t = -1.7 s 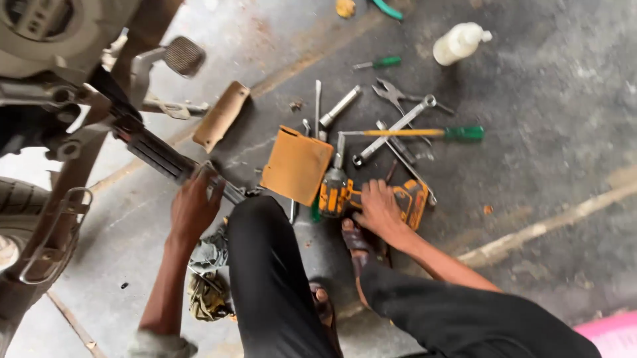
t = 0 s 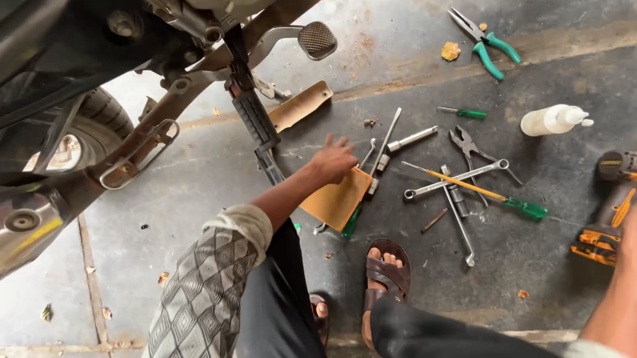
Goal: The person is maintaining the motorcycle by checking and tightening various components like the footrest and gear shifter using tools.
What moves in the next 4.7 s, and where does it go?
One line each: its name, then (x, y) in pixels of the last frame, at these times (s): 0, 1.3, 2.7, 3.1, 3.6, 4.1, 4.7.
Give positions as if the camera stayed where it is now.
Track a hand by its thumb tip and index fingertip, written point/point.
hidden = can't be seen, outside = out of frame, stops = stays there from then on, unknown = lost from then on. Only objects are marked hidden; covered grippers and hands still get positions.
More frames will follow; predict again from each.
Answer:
white plastic squeeze bottle: (552, 120) (551, 113) (394, 1) (401, 36) (368, 49) (328, 56) (324, 66)
orange cordless impact driver: (615, 209) outside stops
left hand: (341, 182)/(355, 167) (318, 129)/(326, 141) (308, 136)/(318, 147) (302, 145)/(314, 154) (291, 148)/(306, 158) (292, 143)/(305, 154) (296, 141)/(308, 154)
right hand: (624, 202)/(623, 204) (573, 107)/(552, 95) outside (413, 37)/(411, 28) (355, 44)/(372, 20) (312, 46)/(337, 21) (302, 51)/(337, 11)

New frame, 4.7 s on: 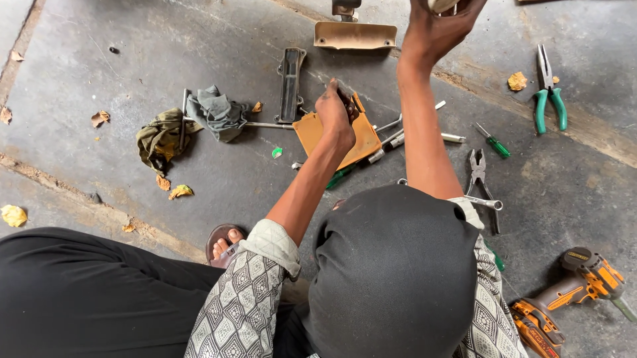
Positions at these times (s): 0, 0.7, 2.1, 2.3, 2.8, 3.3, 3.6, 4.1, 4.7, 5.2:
white plastic squeeze bottle: (444, 5) (445, 0) (464, 44) (510, 97) (574, 187) (611, 199) stops
curved metal exhaust heat shield: (355, 36) (355, 36) (355, 36) (355, 36) (355, 36) (355, 36) (390, 51) (433, 83) (538, 85) (533, 80)
handful of small bolts and washers: hidden hidden (351, 98) (362, 99) (390, 101) (418, 103) (435, 104) stops
left hand: (333, 81)/(338, 100) (336, 80)/(341, 98) (346, 93)/(351, 87) (354, 95)/(358, 92) (405, 129)/(411, 125) (418, 119)/(421, 113) (389, 74)/(389, 33) (418, 61)/(419, 65) (506, 65)/(512, 75) (481, 62)/(491, 59)
right hand: outside outside (483, 60)/(474, 51) (541, 106)/(510, 95) (596, 195)/(565, 177) (574, 236)/(549, 224) (561, 241)/(548, 241) (520, 201)/(521, 196) (526, 130)/(532, 113) (535, 119)/(552, 88)

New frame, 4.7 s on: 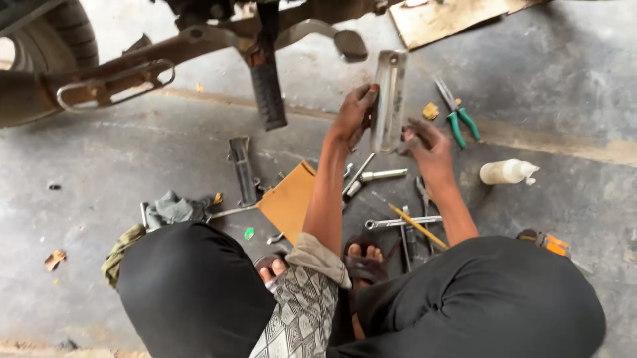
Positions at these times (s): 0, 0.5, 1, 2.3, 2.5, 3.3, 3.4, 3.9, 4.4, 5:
curved metal exhaust heat shield: (389, 101) (393, 97) (393, 81) (371, 4) (372, 1) outside outside (394, 51) (385, 36) (367, 61)
left hand: (380, 88)/(389, 93) (363, 90)/(371, 86) (362, 85)/(360, 79) (309, 38)/(300, 26) (306, 38)/(298, 27) (315, 38)/(306, 32) (326, 42)/(316, 34) (384, 110)/(382, 108) (302, 108)/(297, 111) (337, 99)/(328, 98)
right hand: (411, 131)/(412, 117) (414, 121)/(416, 95) (390, 68)/(392, 71) (386, 1)/(381, 4) (383, 4)/(375, 2) outside/(374, 5) outside/(377, 3) (400, 45)/(401, 40) (385, 79)/(394, 44) (378, 69)/(374, 65)

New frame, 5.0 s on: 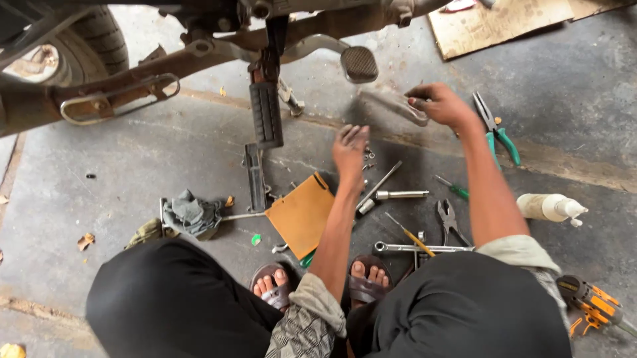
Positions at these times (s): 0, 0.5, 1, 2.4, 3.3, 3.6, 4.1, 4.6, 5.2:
curved metal exhaust heat shield: (394, 105) (378, 95) (361, 30) hidden hidden hidden (374, 66) (398, 82) hidden
left hand: (363, 129)/(354, 126) (367, 88)/(362, 91) (349, 43)/(342, 47) (349, 41)/(337, 42) (344, 42)/(335, 43) (343, 43)/(335, 44) (375, 68)/(350, 61) (398, 90)/(414, 60) (366, 40)/(365, 19)
right hand: (412, 99)/(409, 94) (439, 123)/(440, 121) (365, 243)/(370, 236) (361, 242)/(367, 233) (362, 243)/(369, 234) (361, 243)/(368, 234) (363, 241)/(370, 232) (375, 228)/(383, 218) (351, 237)/(360, 222)

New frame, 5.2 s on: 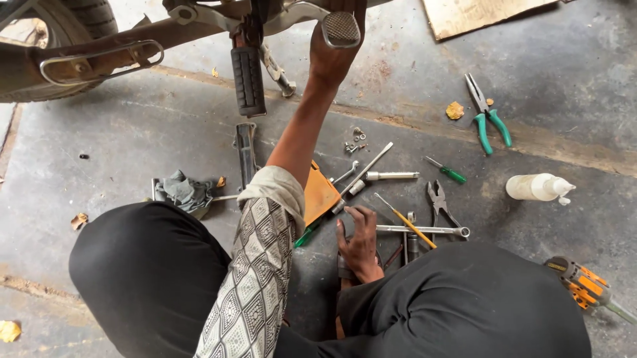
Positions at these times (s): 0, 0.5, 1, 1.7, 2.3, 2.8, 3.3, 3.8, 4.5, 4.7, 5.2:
left hand: (354, 18)/outside (350, 20)/outside (348, 24)/outside (344, 24)/outside (344, 20)/outside (344, 22)/outside (353, 18)/outside (349, 20)/outside (358, 16)/(360, 2) (359, 17)/(360, 8) (356, 17)/(357, 10)

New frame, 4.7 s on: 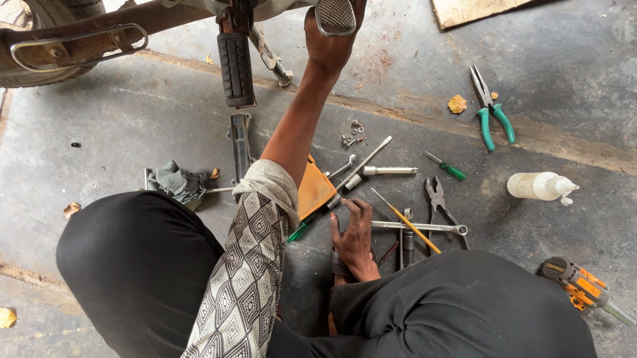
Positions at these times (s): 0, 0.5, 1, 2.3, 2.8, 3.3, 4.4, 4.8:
curved metal exhaust heat shield: hidden hidden hidden outside outside outside (348, 16) (381, 38)
left hand: (355, 2)/outside (352, 2)/outside outside/(354, 1) outside (346, 1)/outside (342, 4)/outside (347, 36)/(365, 15) (387, 51)/(396, 32)

